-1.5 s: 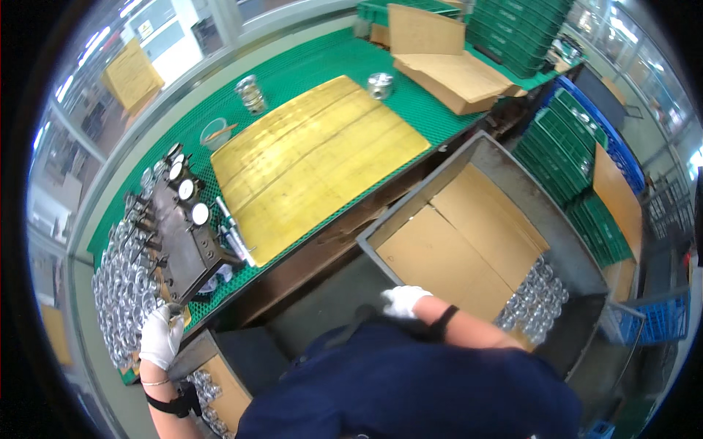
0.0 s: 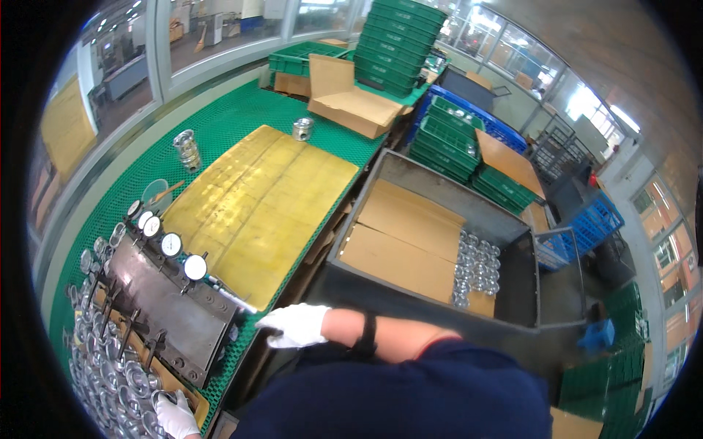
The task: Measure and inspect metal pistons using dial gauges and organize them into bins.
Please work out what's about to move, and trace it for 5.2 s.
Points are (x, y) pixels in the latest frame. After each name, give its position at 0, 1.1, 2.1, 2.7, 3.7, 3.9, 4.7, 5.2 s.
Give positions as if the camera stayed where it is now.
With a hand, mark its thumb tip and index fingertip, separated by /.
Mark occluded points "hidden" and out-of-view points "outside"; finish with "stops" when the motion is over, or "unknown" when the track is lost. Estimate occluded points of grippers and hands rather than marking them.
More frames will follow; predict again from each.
silver metal piston: (170, 404) (192, 320) (181, 302) (181, 302) (204, 208) (200, 203) (179, 209) (179, 209)
silver metal piston: hidden (156, 415) (156, 415) (156, 415) (165, 426) (163, 426) (174, 318) (178, 309)
left hand: (180, 392)/(163, 389) (198, 344)/(164, 314) (192, 318)/(153, 289) (187, 318)/(151, 289) (177, 424)/(164, 431) (165, 414)/(163, 425) (181, 363)/(163, 347) (198, 325)/(159, 296)
right hand: (273, 341)/(262, 323) (201, 329)/(160, 296) (210, 327)/(202, 296) (210, 325)/(200, 293) (202, 205)/(202, 209) (203, 195)/(204, 197) (198, 338)/(160, 305) (217, 329)/(208, 305)

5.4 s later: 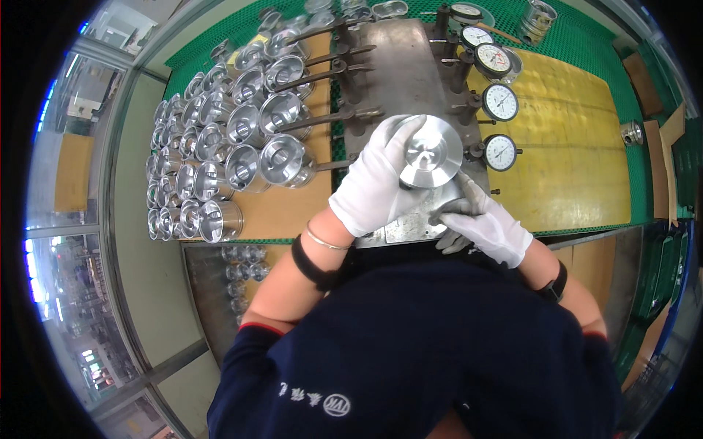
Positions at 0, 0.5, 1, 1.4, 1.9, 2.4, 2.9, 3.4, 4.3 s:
silver metal piston: (426, 154) (423, 149) (448, 176) (561, 98) (528, 78) (534, 78) stops
silver metal piston: (286, 161) (286, 161) (286, 161) (286, 158) (282, 208) (422, 188) (422, 173) (423, 149) (471, 191)
left hand: (426, 185)/(423, 117) (424, 179)/(418, 111) (420, 200)/(419, 155) (296, 175)/(277, 151) (283, 195)/(271, 202) (388, 201)/(401, 202) (423, 204)/(416, 138) (424, 179)/(418, 112) (439, 208)/(438, 157)
right hand: (444, 219)/(454, 172) (441, 214)/(453, 165) (460, 208)/(461, 150) (572, 98)/(562, 95) (540, 83)/(538, 81) (422, 241)/(425, 126) (448, 206)/(454, 134) (441, 217)/(452, 168) (494, 180)/(472, 132)

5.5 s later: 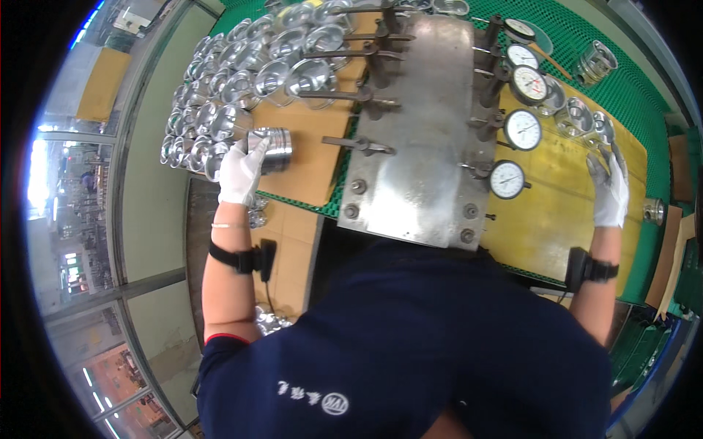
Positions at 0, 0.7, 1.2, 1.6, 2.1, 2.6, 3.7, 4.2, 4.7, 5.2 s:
silver metal piston: (267, 149) (409, 184) (432, 155) (433, 150) (428, 150) (431, 156) (435, 151) (450, 202) (611, 178) (618, 159)
left hand: (267, 141)/(258, 139) (383, 205)/(395, 146) (426, 188)/(431, 115) (428, 184)/(432, 111) (413, 177)/(429, 111) (419, 184)/(432, 122) unknown
right hand: (613, 155)/(609, 142) (407, 208)/(408, 142) (431, 221)/(458, 178) (429, 217)/(460, 176) (428, 217)/(455, 176) (435, 217)/(459, 178) (428, 217)/(458, 177) (457, 226)/(479, 162) (617, 181)/(611, 176) (627, 168)/(622, 166)

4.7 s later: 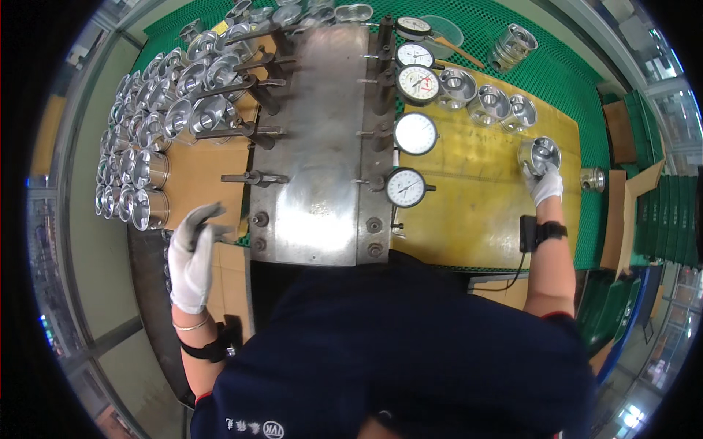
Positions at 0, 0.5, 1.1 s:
silver metal piston: (539, 157) (546, 136) (529, 140)
silver metal piston: (149, 210) (150, 209) (172, 215)
left hand: (207, 228)/(214, 207) (166, 213)/(144, 204) (163, 198)/(164, 200)
right hand: (546, 158)/(539, 155) (556, 143)/(551, 142) (492, 165)/(486, 140)

